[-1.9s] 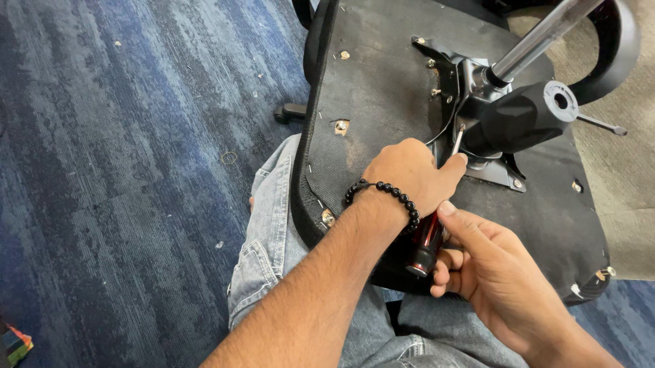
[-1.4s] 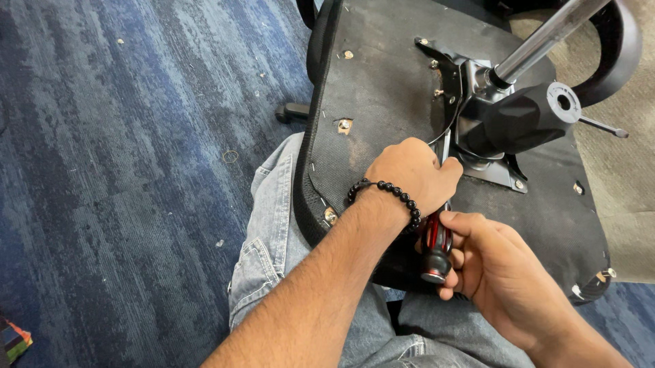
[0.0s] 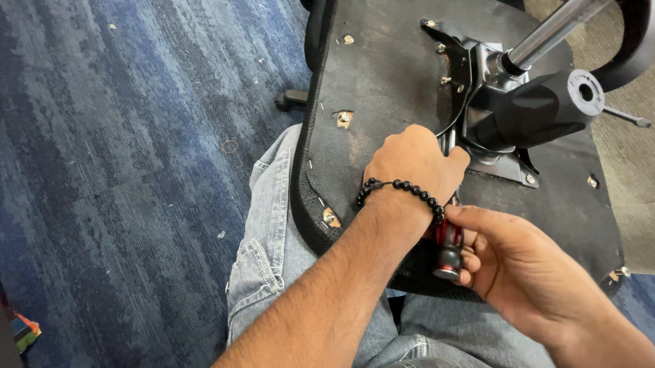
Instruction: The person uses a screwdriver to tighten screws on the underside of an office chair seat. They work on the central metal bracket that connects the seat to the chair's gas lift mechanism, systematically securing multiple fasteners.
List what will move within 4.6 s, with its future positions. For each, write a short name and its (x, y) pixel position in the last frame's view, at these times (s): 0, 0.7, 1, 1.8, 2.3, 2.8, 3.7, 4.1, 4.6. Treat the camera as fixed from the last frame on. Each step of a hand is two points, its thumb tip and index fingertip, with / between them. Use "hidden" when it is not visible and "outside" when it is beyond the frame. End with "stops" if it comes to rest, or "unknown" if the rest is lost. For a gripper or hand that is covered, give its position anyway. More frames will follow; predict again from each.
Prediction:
red and black screwdriver: (450, 213) (446, 207) (444, 209) (446, 200) (449, 199) (453, 201) stops
right hand: (461, 210)/(454, 229) (453, 216)/(443, 221) (459, 207)/(451, 229) (457, 217)/(433, 217) (453, 208)/(438, 222) (468, 208)/(443, 220) (469, 202)/(442, 210) (467, 202)/(445, 212) (463, 209)/(439, 217)

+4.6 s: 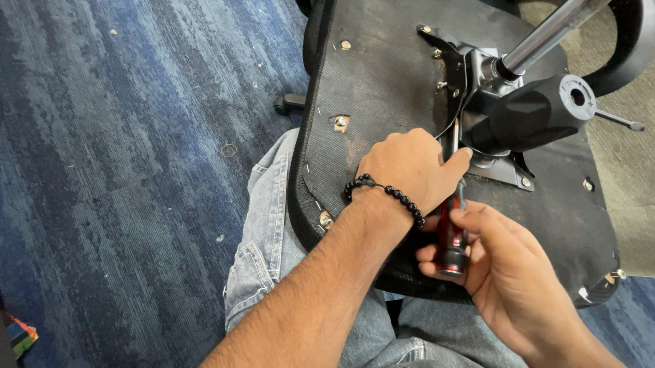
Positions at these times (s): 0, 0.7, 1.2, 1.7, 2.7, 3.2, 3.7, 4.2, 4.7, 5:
red and black screwdriver: (454, 204) (455, 207) (458, 206) (458, 206) (459, 206) (461, 207) (462, 207) (463, 206) (465, 205) (467, 203)
right hand: (462, 212)/(439, 221) (467, 209)/(440, 220) (475, 202)/(437, 217) (469, 204)/(437, 219) (468, 201)/(437, 217) (483, 202)/(435, 218) (481, 201)/(435, 217) (478, 200)/(442, 215) (472, 200)/(441, 219) (485, 199)/(453, 213)

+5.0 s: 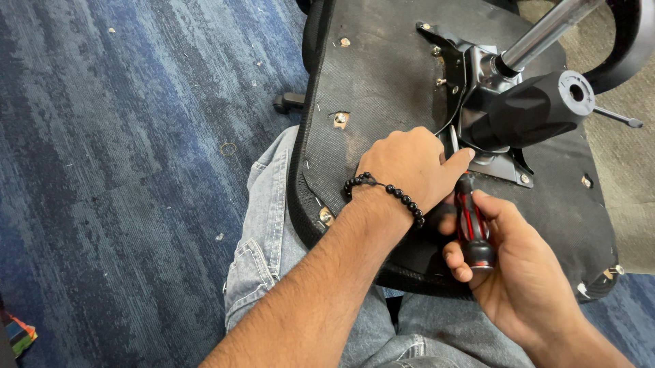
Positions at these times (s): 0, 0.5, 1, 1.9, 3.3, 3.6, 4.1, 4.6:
red and black screwdriver: (467, 200) (467, 203) (466, 204) (464, 200) (456, 203) (464, 201) (460, 204) (454, 206)
left hand: (471, 154)/(434, 175) (471, 157)/(431, 174) (472, 156)/(429, 172) (478, 154)/(436, 173) (477, 176)/(436, 188) (490, 175)/(438, 199) (488, 176)/(435, 193) (489, 173)/(437, 191)
right hand: (484, 197)/(452, 211) (476, 198)/(448, 214) (477, 200)/(453, 214) (484, 201)/(449, 198) (456, 214)/(458, 204) (478, 205)/(458, 208) (475, 199)/(448, 215) (463, 203)/(438, 212)

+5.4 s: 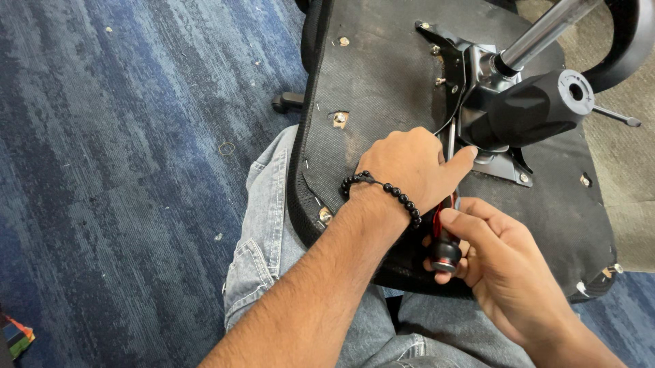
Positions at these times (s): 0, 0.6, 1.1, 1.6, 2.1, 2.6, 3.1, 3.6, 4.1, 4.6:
left hand: (472, 153)/(428, 172) (474, 147)/(433, 174) (481, 156)/(437, 176) (487, 165)/(436, 189) (484, 159)/(437, 185) (482, 160)/(439, 180) (479, 165)/(438, 174) (481, 166)/(437, 183) (478, 165)/(435, 173) (473, 169)/(430, 171)
right hand: (452, 212)/(435, 215) (469, 213)/(439, 210) (458, 223)/(440, 213) (462, 225)/(440, 213) (464, 209)/(441, 212) (476, 190)/(441, 202) (464, 193)/(434, 207) (453, 203)/(442, 219) (460, 200)/(435, 207) (439, 213)/(447, 233)

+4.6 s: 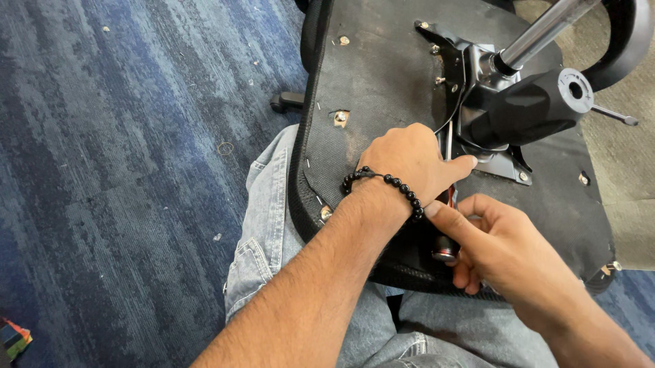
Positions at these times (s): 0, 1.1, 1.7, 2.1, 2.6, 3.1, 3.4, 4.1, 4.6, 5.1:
left hand: (472, 166)/(429, 169) (471, 151)/(434, 174) (470, 152)/(426, 172) (472, 152)/(426, 172) (468, 140)/(429, 163) (465, 141)/(426, 165) (466, 144)/(424, 167) (467, 146)/(421, 166) (471, 145)/(425, 166) (487, 154)/(431, 183)
right hand: (439, 210)/(447, 230) (448, 202)/(422, 217) (445, 199)/(426, 216) (453, 197)/(429, 214) (464, 195)/(433, 213) (464, 199)/(434, 211) (444, 200)/(432, 215) (447, 213)/(428, 218) (476, 201)/(442, 200) (480, 199)/(439, 199)

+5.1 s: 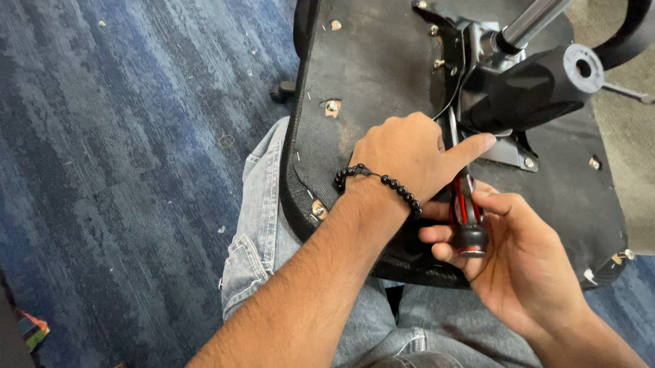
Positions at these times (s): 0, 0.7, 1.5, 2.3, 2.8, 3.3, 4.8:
red and black screwdriver: (462, 186) (464, 187) (460, 194) (454, 187) (456, 191) (453, 190) (438, 185)
left hand: (491, 143)/(432, 175) (494, 153)/(432, 178) (476, 145)/(433, 161) (474, 134)/(430, 161) (468, 130)/(427, 156) (467, 136)/(441, 154) (457, 134)/(422, 146)
right hand: (484, 191)/(440, 192) (475, 193)/(438, 186) (452, 207)/(449, 195) (468, 194)/(442, 197) (469, 194)/(440, 193) (468, 184)/(428, 198) (452, 184)/(436, 198)

